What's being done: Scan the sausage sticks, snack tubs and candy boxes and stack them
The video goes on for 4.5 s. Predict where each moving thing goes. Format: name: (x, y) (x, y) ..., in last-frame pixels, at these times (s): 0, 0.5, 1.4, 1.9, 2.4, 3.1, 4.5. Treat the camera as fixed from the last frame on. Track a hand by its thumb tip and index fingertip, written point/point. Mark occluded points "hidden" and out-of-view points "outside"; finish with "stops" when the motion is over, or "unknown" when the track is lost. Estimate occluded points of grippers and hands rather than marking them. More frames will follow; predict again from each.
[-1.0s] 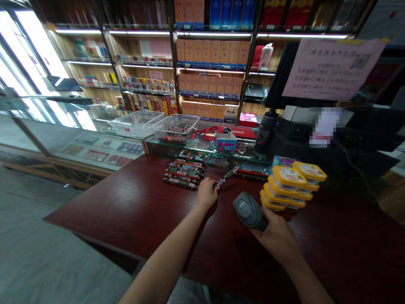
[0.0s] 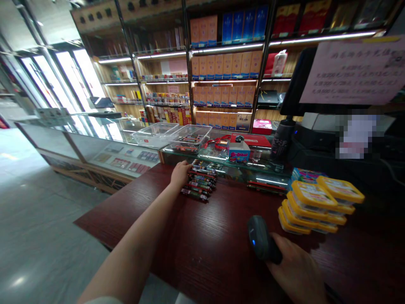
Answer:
gray handheld barcode scanner: (262, 240) (262, 239) (264, 234) (264, 234) (267, 234) (269, 232) (262, 239)
dark green wrapped sausage stick: hidden hidden (268, 186) (265, 185) (239, 191) (239, 191) (200, 171)
left hand: (189, 170)/(194, 169) (188, 171)/(193, 166) (254, 184)/(255, 181) (250, 185)/(250, 185) (230, 203)/(229, 200) (231, 202)/(230, 199) (186, 175)/(193, 169)
right hand: (274, 251)/(268, 240) (273, 251)/(267, 238) (275, 248)/(270, 236) (276, 248)/(270, 237) (272, 246)/(271, 238) (266, 245)/(265, 234) (272, 251)/(267, 242)

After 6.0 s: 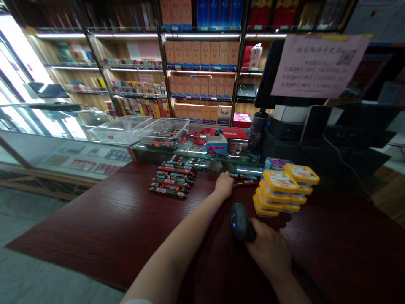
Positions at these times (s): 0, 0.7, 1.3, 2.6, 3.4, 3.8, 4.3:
gray handheld barcode scanner: (240, 223) (245, 221) (249, 219) (244, 228) (242, 229) (241, 229) (243, 223)
green wrapped sausage stick: (243, 182) (217, 189) (214, 188) (173, 176) (175, 174) (175, 175) hidden
left hand: (232, 184)/(233, 185) (206, 196)/(209, 193) (206, 196)/(208, 192) (159, 181)/(168, 172) (158, 179)/(164, 169) (161, 179)/(166, 170) (219, 183)/(225, 178)
right hand: (251, 234)/(247, 228) (251, 233)/(250, 223) (244, 230)/(247, 218) (252, 238)/(251, 228) (250, 239)/(248, 231) (250, 238)/(247, 232) (254, 235)/(251, 229)

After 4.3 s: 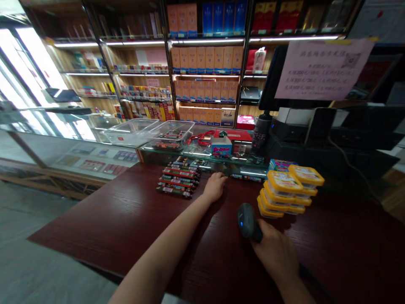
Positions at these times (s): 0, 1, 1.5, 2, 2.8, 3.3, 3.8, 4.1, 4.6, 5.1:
gray handheld barcode scanner: (248, 222) (246, 223) (252, 219) (250, 219) (247, 228) (246, 229) (247, 230) (247, 228) (244, 224) (288, 242)
red wrapped sausage stick: (247, 177) (229, 190) (225, 184) (225, 185) (183, 176) (183, 176) (184, 176) (184, 176) hidden hidden
left hand: (223, 184)/(229, 178) (217, 195)/(217, 195) (213, 195)/(214, 192) (214, 195)/(215, 194) (167, 185)/(174, 173) (166, 186)/(170, 172) (167, 184)/(169, 172) (167, 184)/(170, 173) (198, 197)/(207, 184) (261, 194)/(270, 181)
right hand: (258, 234)/(255, 228) (256, 235)/(255, 229) (251, 231)/(250, 218) (251, 231)/(251, 220) (256, 239)/(253, 231) (255, 240)/(252, 231) (256, 239)/(253, 231) (255, 239)/(254, 231) (255, 238)/(252, 231) (293, 258)/(290, 246)

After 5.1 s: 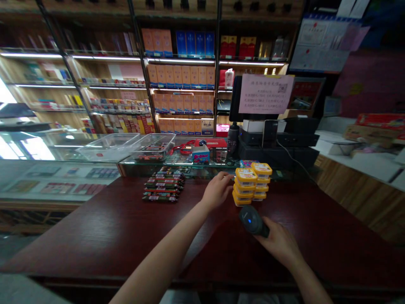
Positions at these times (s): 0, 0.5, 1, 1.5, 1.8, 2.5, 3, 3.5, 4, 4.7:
gray handheld barcode scanner: (253, 221) (271, 221) (248, 212) (233, 215) (232, 215) (240, 218) (243, 223) stops
yellow-lidded snack tub: (246, 176) (246, 174) (209, 185) (208, 189) (208, 190) (204, 191) (201, 190) (191, 182) (192, 179) (190, 184)
left hand: (231, 187)/(236, 177) (236, 181)/(242, 175) (201, 190)/(205, 187) (203, 196)/(205, 193) (204, 197)/(205, 194) (198, 197)/(201, 191) (198, 195)/(200, 197) (188, 187)/(189, 189) (198, 185)/(199, 183) (237, 198)/(241, 186)
right hand: (256, 231)/(255, 224) (276, 233)/(275, 227) (249, 224)/(249, 215) (231, 225)/(233, 218) (231, 225)/(232, 218) (250, 226)/(246, 219) (253, 229)/(247, 222) stops

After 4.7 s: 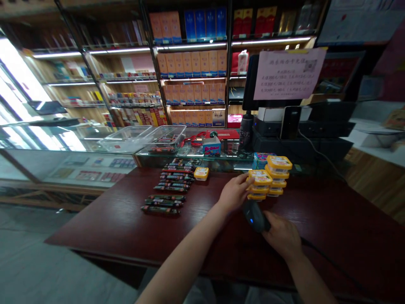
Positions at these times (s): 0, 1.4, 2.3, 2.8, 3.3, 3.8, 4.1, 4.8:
gray handheld barcode scanner: (255, 216) (257, 217) (244, 214) (242, 218) (250, 218) (251, 219) (251, 219) (251, 215)
yellow-lidded snack tub: (259, 178) (204, 197) (210, 189) (209, 189) (201, 169) stops
left hand: (250, 192)/(254, 180) (194, 201)/(201, 197) (206, 194)/(206, 193) (205, 195)/(205, 194) (194, 175)/(198, 174) (192, 174)/(196, 171) (197, 177)/(196, 169) (217, 176)/(218, 168)
right hand: (265, 224)/(261, 217) (265, 225)/(264, 218) (243, 226)/(242, 214) (244, 229)/(241, 221) (260, 224)/(254, 217) (259, 225)/(254, 216) (260, 225)/(254, 217) (261, 222)/(258, 217)

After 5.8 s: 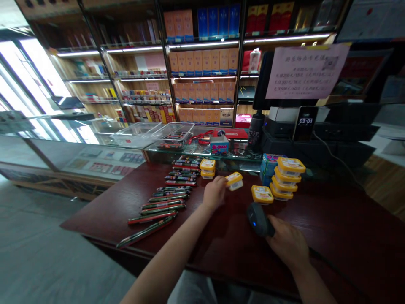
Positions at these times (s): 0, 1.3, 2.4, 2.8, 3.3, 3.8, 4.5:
gray handheld barcode scanner: (259, 220) (248, 209) (255, 219) (255, 219) (257, 220) stops
yellow-lidded snack tub: (234, 181) (212, 185) (206, 159) stops
green wrapped sausage stick: (147, 231) (147, 231) (147, 231) (147, 231) (157, 229) (158, 228) (165, 219)
red wrapped sausage stick: (153, 218) (153, 218) (153, 218) (153, 218) (162, 219) (163, 218) (169, 212)
left hand: (226, 185)/(228, 183) (206, 191)/(210, 187) (199, 163)/(203, 158) (199, 163)/(203, 158) (185, 187)/(190, 180) (159, 230)/(166, 221) (172, 223)/(178, 199)
right hand: (271, 230)/(267, 223) (249, 219)/(248, 209) (265, 227)/(259, 218) (265, 226)/(259, 218) (267, 228)/(262, 218) stops

